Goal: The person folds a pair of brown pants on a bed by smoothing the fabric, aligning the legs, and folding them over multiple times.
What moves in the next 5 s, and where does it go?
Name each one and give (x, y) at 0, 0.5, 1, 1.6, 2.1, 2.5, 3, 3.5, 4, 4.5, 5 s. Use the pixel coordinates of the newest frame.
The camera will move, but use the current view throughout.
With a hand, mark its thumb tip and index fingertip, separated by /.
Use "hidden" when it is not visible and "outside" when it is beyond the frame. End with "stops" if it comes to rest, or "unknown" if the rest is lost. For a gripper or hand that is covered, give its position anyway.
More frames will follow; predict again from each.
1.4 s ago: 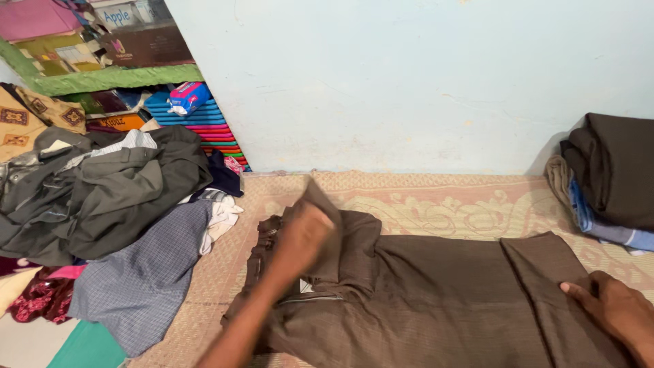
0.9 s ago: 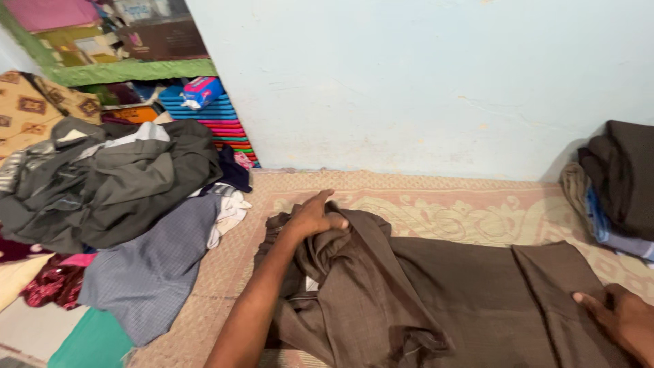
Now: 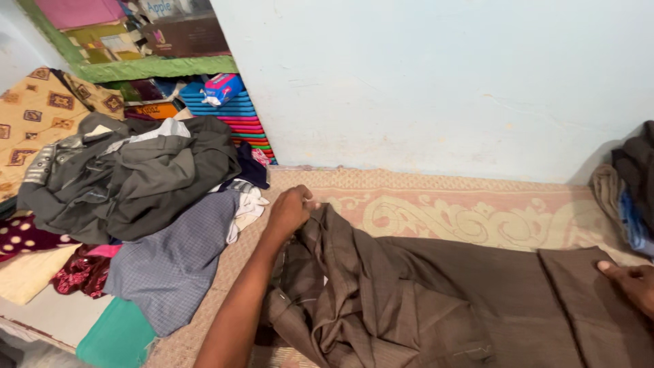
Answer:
brown pants: (450, 307) (448, 305) (438, 305) (438, 298) (435, 299) (441, 304) (449, 317) (453, 320) (456, 316) (457, 318) (462, 319)
left hand: (322, 208)/(312, 204) (319, 211)/(309, 208) (237, 272)/(232, 282) (283, 209)/(281, 205) (291, 226)/(285, 206) (250, 301)/(257, 263) (225, 315)/(232, 288) (356, 322)/(380, 304) (382, 286)/(389, 265) outside/(411, 362) (316, 201)/(318, 186)
right hand: (588, 264)/(609, 289) (587, 261)/(607, 273) (593, 255)/(608, 271) (620, 256)/(636, 265) (616, 260)/(648, 273) (621, 338)/(634, 340) outside (485, 304)/(496, 282) (477, 315)/(488, 275) (498, 314)/(503, 275) (499, 312)/(509, 273)

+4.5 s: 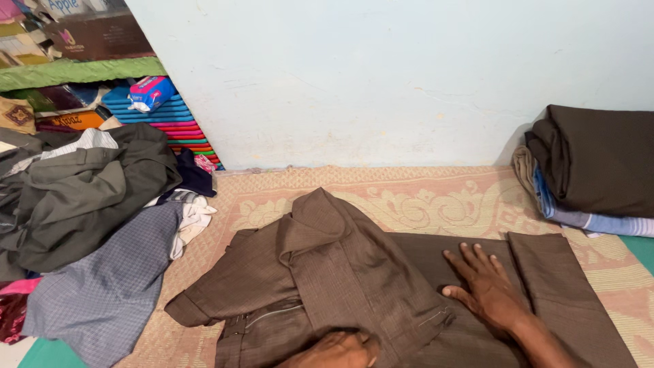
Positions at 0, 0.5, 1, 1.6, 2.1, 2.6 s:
left hand: (362, 364)/(367, 351) (258, 204)/(258, 189) (351, 345)/(352, 325) (342, 331)/(311, 303) (240, 352)/(219, 347) (209, 351)/(199, 345)

